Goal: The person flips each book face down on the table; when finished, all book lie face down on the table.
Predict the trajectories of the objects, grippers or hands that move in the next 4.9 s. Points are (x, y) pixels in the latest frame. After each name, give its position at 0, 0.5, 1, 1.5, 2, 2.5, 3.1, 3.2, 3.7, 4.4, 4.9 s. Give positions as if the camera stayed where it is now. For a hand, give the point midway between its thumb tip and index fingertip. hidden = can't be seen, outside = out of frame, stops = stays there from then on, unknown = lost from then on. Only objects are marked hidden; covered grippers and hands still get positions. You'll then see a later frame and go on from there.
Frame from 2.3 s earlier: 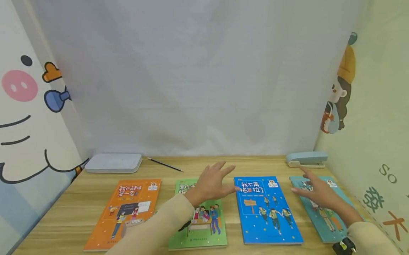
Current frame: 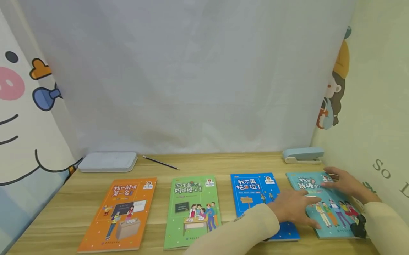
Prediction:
teal book: (326, 203) (326, 203) (326, 203) (326, 203) (326, 203) (326, 203) (325, 200) (326, 199) (329, 198) (331, 197) (332, 195)
left hand: (313, 208) (316, 213) (314, 215) (314, 218) (314, 218) (314, 218) (315, 218) (314, 218) stops
right hand: (313, 174) (312, 172) (309, 170) (309, 170) (308, 170) (307, 170) (309, 169) (310, 169) (319, 167) (315, 165) (317, 160)

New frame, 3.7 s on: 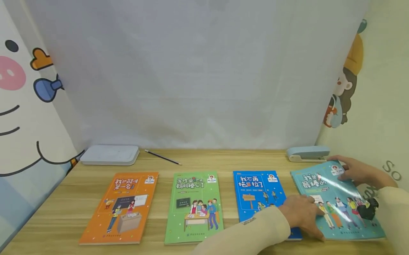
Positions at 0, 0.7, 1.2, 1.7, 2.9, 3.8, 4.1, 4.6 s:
teal book: (335, 200) (337, 199) (339, 197) (343, 191) (333, 174) (325, 164) (328, 162) (332, 158)
left hand: (316, 220) (315, 220) (315, 220) (316, 217) (330, 202) (332, 189) (327, 184) (312, 172)
right hand: (324, 167) (321, 164) (323, 160) (330, 153) (343, 137) (346, 136) (346, 137) (340, 137)

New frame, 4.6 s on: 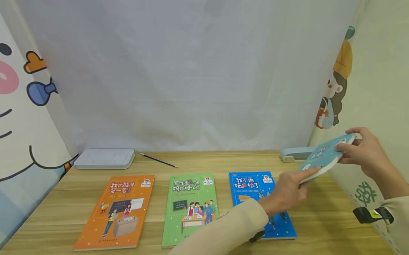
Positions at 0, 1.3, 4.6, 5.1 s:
teal book: (324, 157) (308, 159) (310, 177) (312, 184)
left hand: (306, 172) (289, 160) (288, 165) (284, 176)

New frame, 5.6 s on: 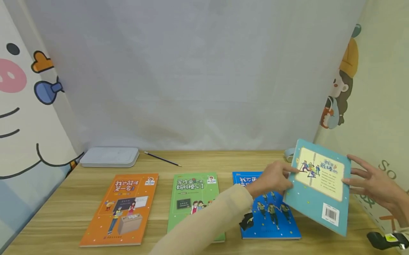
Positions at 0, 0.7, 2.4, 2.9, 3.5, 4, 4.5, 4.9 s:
teal book: (320, 185) (323, 193) (329, 201) stops
left hand: (288, 177) (294, 188) (309, 202) (308, 202) (301, 189) (271, 188) (259, 210) (251, 226)
right hand: (334, 163) (331, 171) (327, 182) (327, 183) (315, 163) (290, 160) (267, 165) (260, 170)

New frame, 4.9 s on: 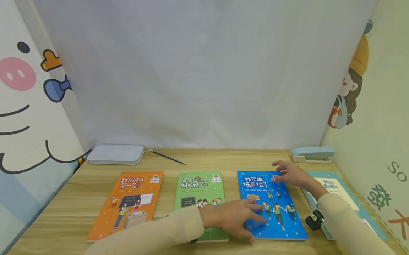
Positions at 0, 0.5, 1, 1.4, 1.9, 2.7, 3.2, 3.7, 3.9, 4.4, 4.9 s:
blue book: (270, 204) (270, 204) (270, 204) (270, 203) (270, 203) (272, 197) (271, 185) (270, 175) (268, 173) (267, 168) (270, 165)
right hand: (265, 169) (263, 170) (265, 169) (268, 172) (269, 173) (272, 162) (276, 150) (283, 142) (283, 140) stops

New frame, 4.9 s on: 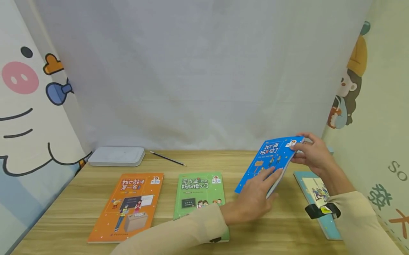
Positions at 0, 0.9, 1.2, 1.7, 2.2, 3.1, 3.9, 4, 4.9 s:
blue book: (270, 165) (274, 163) (274, 166) (271, 165) (270, 158) (268, 156) (269, 159) (269, 160) (269, 173)
left hand: (274, 177) (262, 167) (262, 167) (257, 159) (252, 152) (249, 148) (249, 150) (248, 150) (251, 159)
right hand: (285, 139) (283, 137) (281, 137) (288, 132) (287, 137) (281, 142) (285, 149) (285, 150) (285, 155)

